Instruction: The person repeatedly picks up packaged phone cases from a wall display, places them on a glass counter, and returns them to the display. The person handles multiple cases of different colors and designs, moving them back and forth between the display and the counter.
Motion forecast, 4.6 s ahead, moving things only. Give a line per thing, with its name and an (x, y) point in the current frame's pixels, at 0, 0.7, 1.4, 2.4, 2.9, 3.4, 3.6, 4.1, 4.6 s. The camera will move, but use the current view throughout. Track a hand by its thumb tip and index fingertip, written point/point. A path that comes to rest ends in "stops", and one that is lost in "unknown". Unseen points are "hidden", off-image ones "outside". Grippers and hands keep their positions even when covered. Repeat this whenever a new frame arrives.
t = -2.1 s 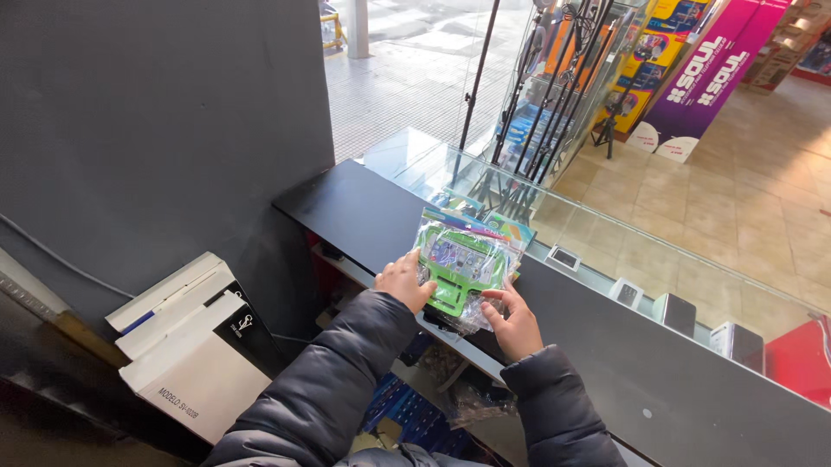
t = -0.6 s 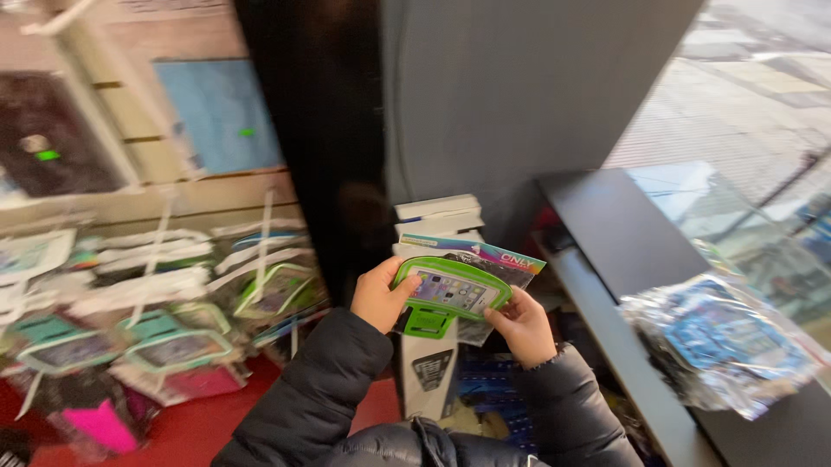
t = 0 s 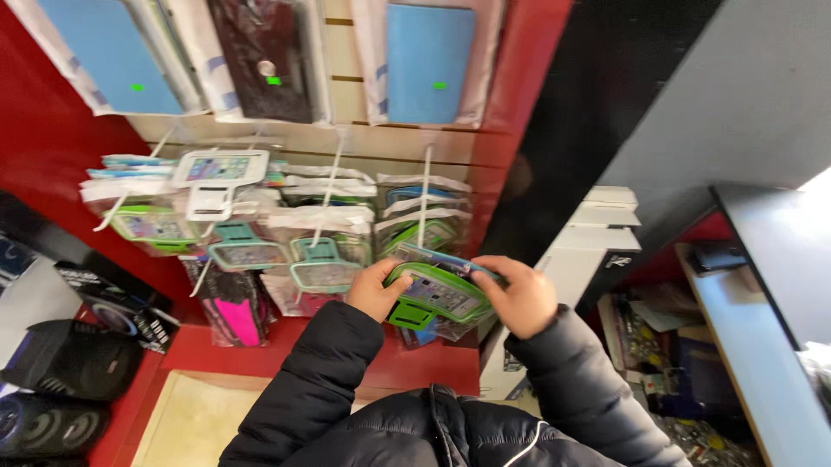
green armband case in plastic bag: (438, 293) (411, 291) (412, 276) (406, 245) stops
left hand: (403, 276)/(405, 266) (377, 264)/(380, 275) (362, 263)/(352, 239) (464, 262)/(463, 271) (715, 345)/(703, 356) outside outside outside outside
right hand: (475, 275)/(473, 263) (428, 249)/(428, 247) (428, 252)/(430, 251) (514, 276)/(510, 270) outside outside outside outside outside

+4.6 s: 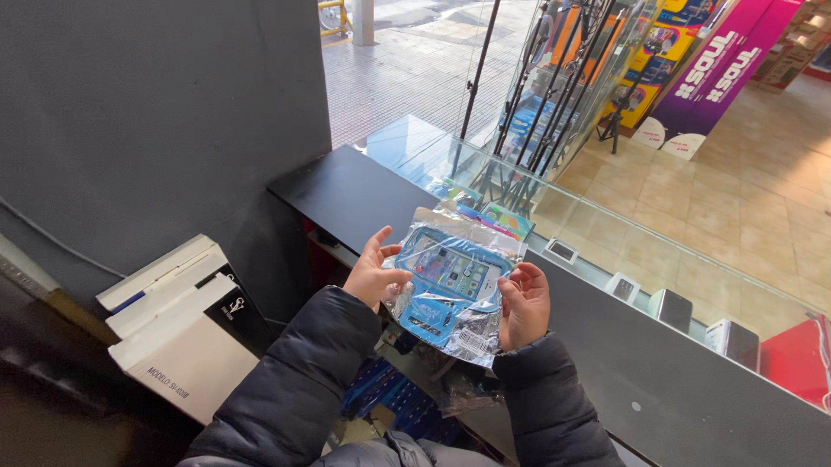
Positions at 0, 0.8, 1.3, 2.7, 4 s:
blue armband case in plastic bag: (449, 279) (301, 356) outside outside outside
left hand: (412, 279)/(385, 229) (231, 355)/(230, 347) outside outside outside
right hand: (500, 279)/(522, 266) (346, 332)/(352, 307) (125, 456)/(121, 438) outside (234, 376)/(217, 376)

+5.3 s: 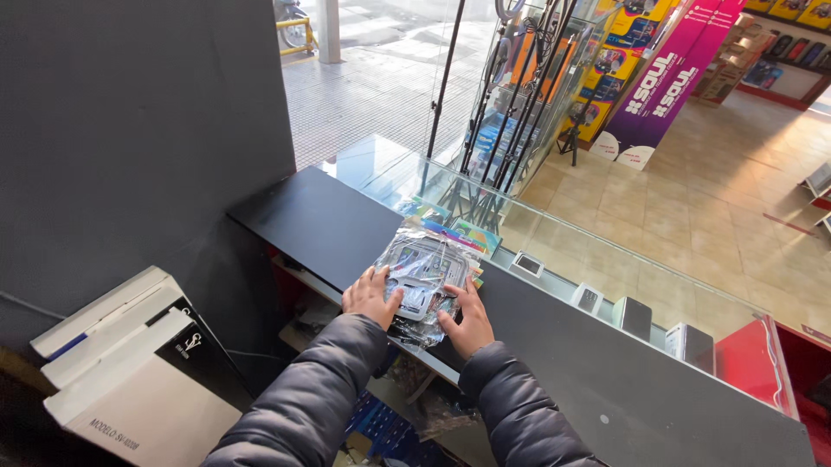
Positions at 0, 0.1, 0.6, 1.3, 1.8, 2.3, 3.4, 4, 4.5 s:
gray armband case in plastic bag: (423, 271) (423, 271) (425, 269) (400, 286) (252, 375) outside outside outside outside
left hand: (403, 291)/(388, 268) (402, 293)/(387, 268) (398, 284)/(394, 264) (365, 292)/(362, 276) (212, 370)/(217, 360) outside outside outside outside
right hand: (437, 313)/(443, 285) (437, 313)/(444, 285) (441, 307)/(446, 286) (443, 313)/(441, 295) (325, 359)/(324, 359) outside outside outside outside

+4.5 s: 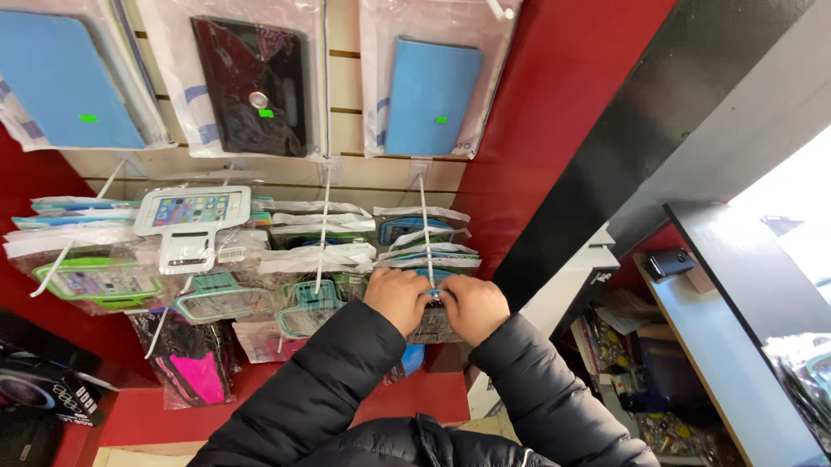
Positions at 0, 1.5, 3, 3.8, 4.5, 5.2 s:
gray armband case in plastic bag: (432, 318) (419, 283) stops
teal armband case in plastic bag: outside outside outside outside outside (697, 359)
left hand: (429, 294)/(427, 290) (479, 289)/(466, 296) (801, 390)/(795, 354) (805, 373)/(821, 330) (795, 374)/(813, 361) (623, 337)/(636, 324)
right hand: (441, 294)/(443, 289) (488, 294)/(486, 289) outside outside outside (798, 328)/(786, 320)

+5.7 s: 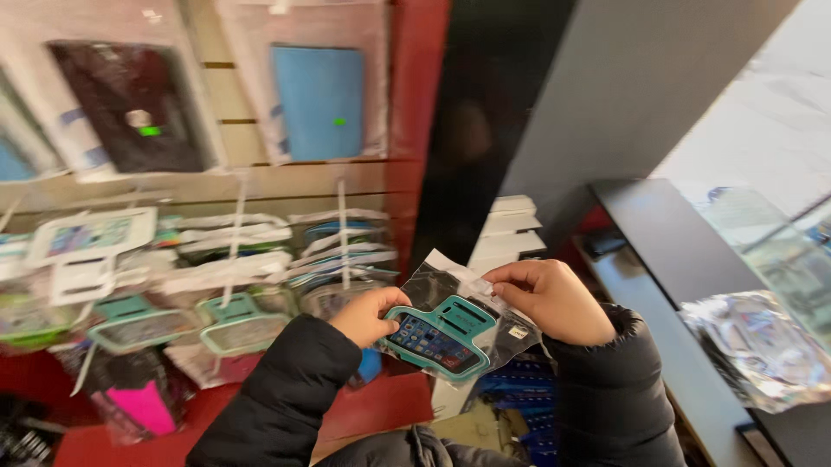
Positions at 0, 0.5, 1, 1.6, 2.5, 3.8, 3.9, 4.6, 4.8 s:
teal armband case in plastic bag: (441, 332) (359, 337) (363, 313) (356, 311) (345, 315) stops
gray armband case in plastic bag: (763, 342) (763, 342) (763, 342) (763, 342) (763, 342) (767, 348) (765, 348) (692, 331) (623, 321)
left hand: (397, 323)/(411, 308) (330, 305)/(331, 287) (345, 289)/(346, 291) (326, 280)/(336, 271) (536, 323)/(505, 329) (717, 319)/(716, 285) (722, 318)/(716, 290) (665, 308)/(669, 297) (588, 302)/(590, 291)
right hand: (496, 290)/(481, 287) (359, 304)/(353, 300) (365, 287)/(361, 282) (358, 272)/(354, 269) (570, 331)/(567, 325) (755, 385)/(782, 362) (768, 386)/(795, 363) (708, 374)/(713, 355) (674, 340)/(674, 327)

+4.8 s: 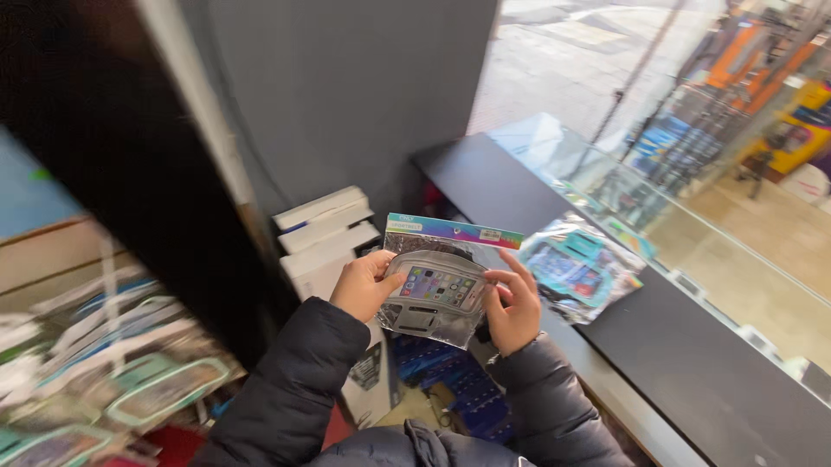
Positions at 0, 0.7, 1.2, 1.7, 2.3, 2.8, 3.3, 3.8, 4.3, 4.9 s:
gray armband case in plastic bag: (438, 287) (143, 425) (115, 418) (142, 402) (160, 369) stops
teal armband case in plastic bag: (575, 266) (575, 266) (575, 266) (575, 266) (575, 266) (575, 266) (575, 266) (575, 266) (576, 270) (490, 286)
left hand: (409, 278)/(410, 265) (136, 388)/(141, 370) (83, 411)/(71, 396) (98, 386)/(90, 383) (148, 371)/(157, 356) (340, 320)/(353, 310) (539, 305)/(541, 279) (579, 298)/(570, 273) (559, 270)/(552, 238) (470, 258)/(471, 248)
right hand: (490, 286)/(486, 275) (213, 350)/(188, 346) (162, 368)/(153, 361) (163, 353)/(157, 346) (168, 344)/(146, 330) (408, 316)/(385, 297) (593, 306)/(603, 291) (593, 296)/(603, 278) (612, 303)/(629, 278) (538, 309)/(542, 290)

